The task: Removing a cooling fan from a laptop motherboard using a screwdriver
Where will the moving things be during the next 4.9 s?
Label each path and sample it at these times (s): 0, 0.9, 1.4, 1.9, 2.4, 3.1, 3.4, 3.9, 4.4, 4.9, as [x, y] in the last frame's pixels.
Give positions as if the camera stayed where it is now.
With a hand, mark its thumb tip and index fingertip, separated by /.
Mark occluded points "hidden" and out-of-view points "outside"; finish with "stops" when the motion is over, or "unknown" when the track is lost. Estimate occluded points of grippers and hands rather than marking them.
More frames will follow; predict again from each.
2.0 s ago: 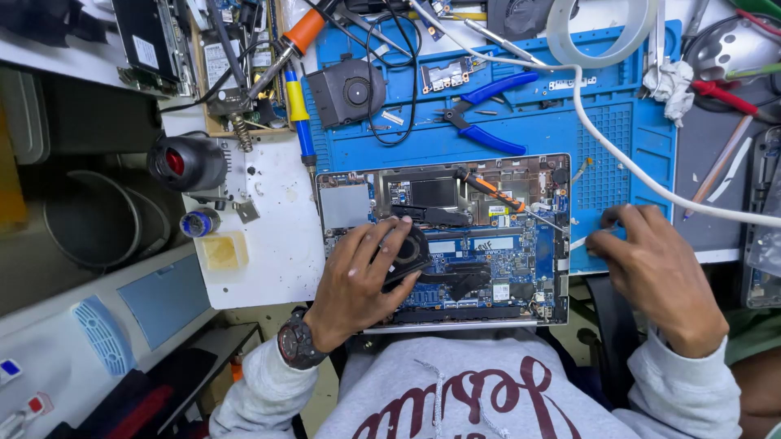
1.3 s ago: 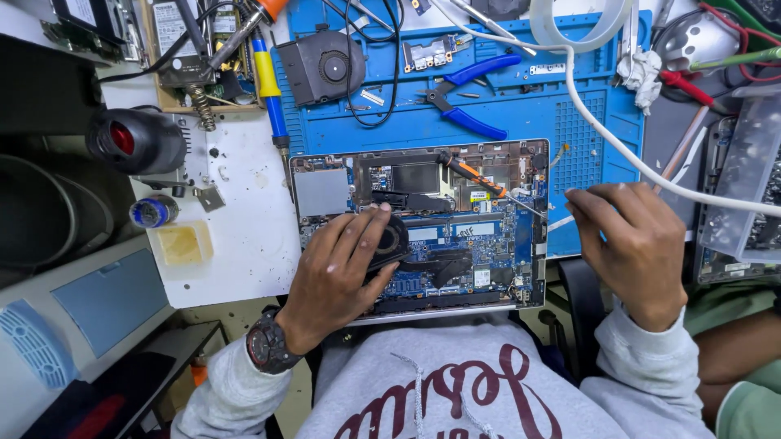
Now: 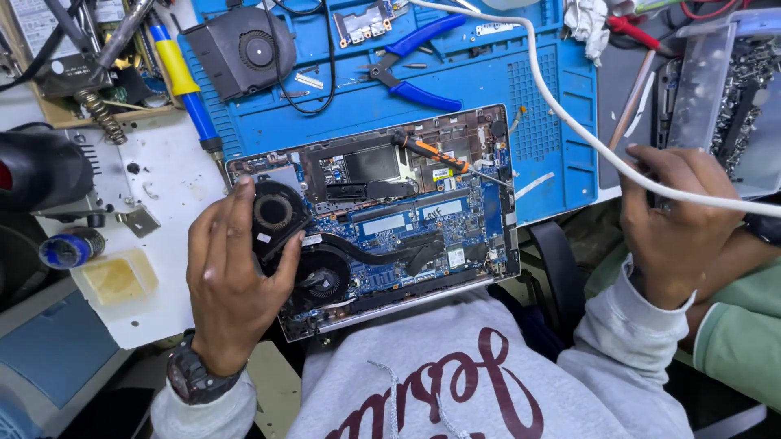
black laptop cooling fan with white label: [275, 213] [290, 222] [303, 226] [315, 244] [326, 245] [336, 202] [330, 199] [317, 204] [311, 209] [322, 209]
slim silver metal precision knife: [467, 5] [467, 5] [467, 5] outside [469, 42] [345, 216] [317, 182] [301, 191] [294, 207] [284, 208]
left hand: [296, 229]/[247, 182] [317, 242]/[272, 191] [328, 243]/[285, 194] [335, 260]/[306, 215] [344, 262]/[318, 216] [354, 228]/[321, 146] [350, 225]/[309, 145] [317, 209]/[283, 149] [326, 211]/[299, 153] [353, 231]/[290, 158]
right hand: [632, 148]/[633, 151] [633, 129]/[643, 125] [520, 121]/[518, 117] [439, 23]/outside [516, 27]/[496, 5] [378, 171]/[375, 158] [375, 167]/[373, 155] [380, 179]/[374, 166] [374, 182]/[369, 170] [369, 181]/[373, 169]

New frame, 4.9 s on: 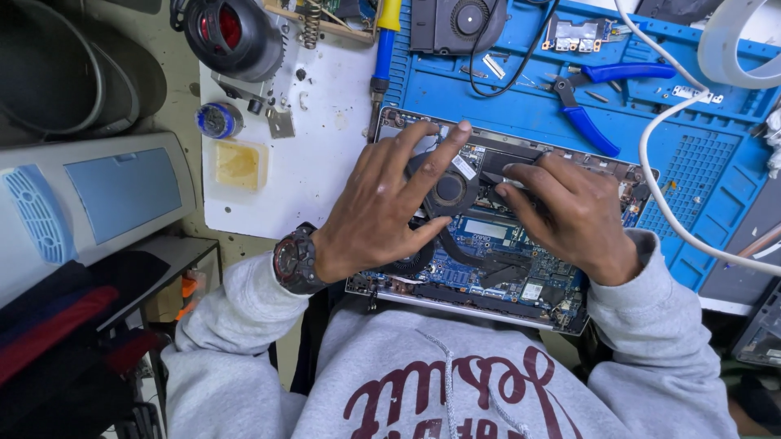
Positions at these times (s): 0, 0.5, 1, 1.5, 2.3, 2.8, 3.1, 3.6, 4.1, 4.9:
black laptop cooling fan with white label: [448, 189] [451, 190] [451, 185] [451, 185] [460, 180] [467, 177] [468, 176] [463, 179] [463, 182] [470, 180]
slim silver metal precision knife: [515, 185] [509, 193] [498, 198] [506, 194] [511, 193] [525, 198] [518, 196] [534, 185] [560, 190] [568, 208]
left hand: [454, 220]/[461, 131] [454, 233]/[470, 148] [457, 220]/[455, 157] [458, 218]/[452, 158] [473, 214]/[453, 156] [487, 207]/[455, 156] [490, 203]/[455, 151] [479, 208]/[459, 156] [466, 215]/[460, 150] [463, 212]/[464, 155]
right hand: [501, 184]/[510, 174] [503, 197]/[507, 183] [510, 203]/[502, 189] [528, 195]/[507, 188] [510, 193]/[509, 177] [508, 191]/[516, 181] [503, 194]/[510, 183] [523, 189]/[525, 172] [543, 187]/[541, 169] [550, 197]/[549, 177]

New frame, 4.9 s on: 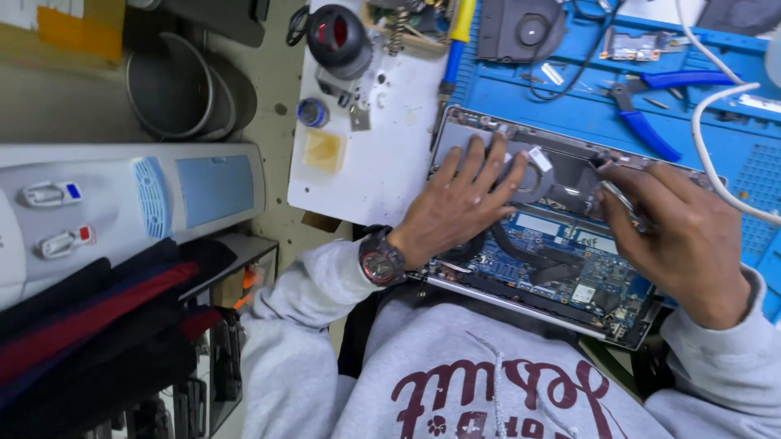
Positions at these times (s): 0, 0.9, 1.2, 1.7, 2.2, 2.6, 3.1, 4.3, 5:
black laptop cooling fan with white label: [526, 177] [510, 211] [505, 211] [517, 228] [519, 270] [531, 269] [521, 275] [545, 271] [535, 272]
slim silver metal precision knife: [622, 201] [610, 211] [573, 226] [573, 222] [570, 254] [562, 257] [553, 252] [584, 259] [566, 281]
left hand: [517, 209]/[522, 152] [520, 240]/[517, 161] [516, 257]/[519, 159] [503, 252]/[536, 168] [498, 298]/[517, 220] [509, 300]/[526, 228] [499, 297]/[520, 232] [536, 314]/[548, 234] [523, 316]/[532, 231]
right hand: [604, 192]/[604, 173] [588, 203]/[595, 190] [576, 233]/[564, 215] [570, 227]/[568, 211] [547, 258]/[553, 232] [545, 262]/[552, 242] [543, 263]/[553, 252] [557, 264]/[563, 247] [558, 286]/[554, 273]

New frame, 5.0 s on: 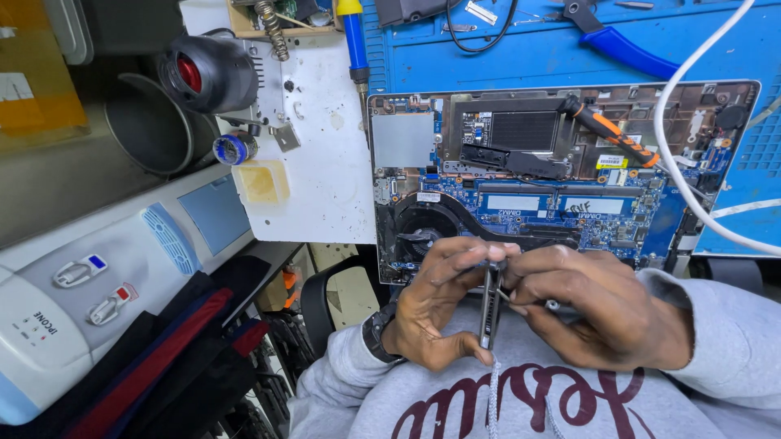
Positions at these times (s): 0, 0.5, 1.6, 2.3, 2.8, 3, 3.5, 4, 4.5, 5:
black laptop cooling fan with white label: [491, 305] [492, 303] [475, 292] [488, 296] [471, 292] [459, 285] [440, 271] [419, 254] [394, 254] [461, 272]
slim silver metal precision knife: [535, 302] [536, 298] [534, 284] [544, 279] [529, 307] [519, 315] [517, 316] [518, 309] [541, 320] [527, 351]
left hand: [484, 359]/[478, 255] [494, 355]/[472, 252] [519, 349]/[478, 258] [505, 345]/[481, 256] [499, 333]/[478, 263] [491, 323]/[461, 253] [478, 306]/[435, 237] [460, 279]/[411, 220] [433, 282]/[370, 223] [478, 281]/[471, 252]
right hand: [525, 309]/[519, 294] [502, 319]/[506, 273] [514, 291]/[500, 276] [526, 283]/[506, 276] [525, 303]/[507, 302] [525, 315]/[504, 312] [530, 315]/[506, 311] [522, 307]/[512, 301] [511, 315]/[508, 284] [504, 320]/[486, 311]

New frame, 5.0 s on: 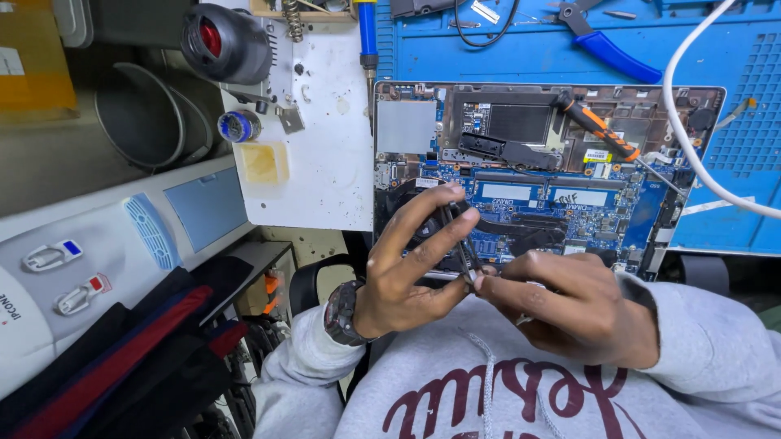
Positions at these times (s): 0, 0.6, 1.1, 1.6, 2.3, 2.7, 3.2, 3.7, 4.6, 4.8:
black laptop cooling fan with white label: [458, 241] [463, 240] [465, 218] [457, 197] [467, 183] [474, 215] [480, 213] stops
slim silver metal precision knife: [517, 316] [518, 287] [531, 264] [524, 276] [529, 293] [574, 305] [577, 251] [594, 86] [572, 48] [560, 53]
left hand: [473, 253]/[470, 217] [482, 252]/[474, 209] [481, 232]/[472, 190] [470, 216]/[456, 169] [475, 203]/[466, 155] [498, 255]/[473, 183] [502, 252]/[500, 194] [544, 88]/[555, 70] [516, 37]/[520, 31] [516, 33]/[520, 24]
right hand: [497, 288]/[480, 279] [494, 305]/[496, 295] [519, 254]/[510, 248] [519, 258]/[516, 250] [523, 260]/[522, 255] [552, 258]/[555, 244] [542, 218]/[547, 215] [547, 77]/[554, 73] [547, 51]/[544, 36] [541, 53]/[542, 38]

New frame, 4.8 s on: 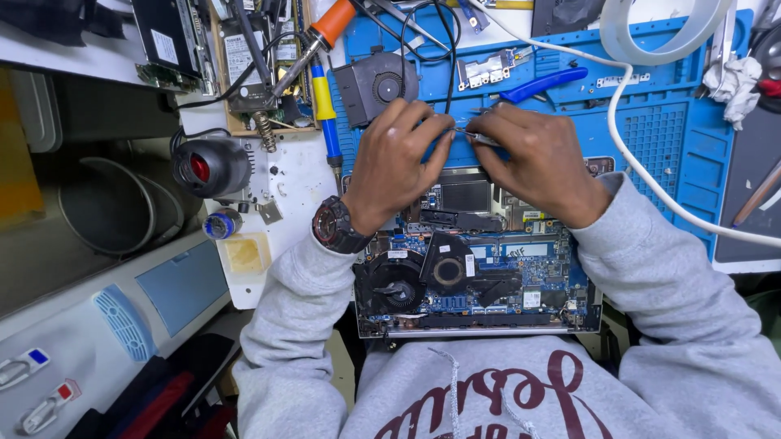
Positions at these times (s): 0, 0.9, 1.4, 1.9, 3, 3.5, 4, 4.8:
black laptop cooling fan with white label: [448, 267] [448, 267] [448, 267] [448, 267] [456, 274] [455, 276] [473, 288] [479, 293]
slim silver metal precision knife: [488, 140] [483, 131] [485, 127] [481, 125] [546, 231] [523, 254] [528, 294] [522, 301]
left hand: [451, 131]/[453, 123] [443, 119]/[453, 109] [448, 127]/[453, 124] [447, 124]/[447, 111] [451, 294]/[475, 234] [451, 307]/[476, 254] [494, 335]/[476, 273] [490, 333]/[492, 279]
right hand: [474, 141]/[472, 130] [475, 132]/[472, 123] [473, 128]/[471, 119] [471, 123]/[470, 116] [532, 231]/[530, 222] [507, 256]/[502, 244] [514, 277]/[478, 241] [515, 289]/[464, 234]

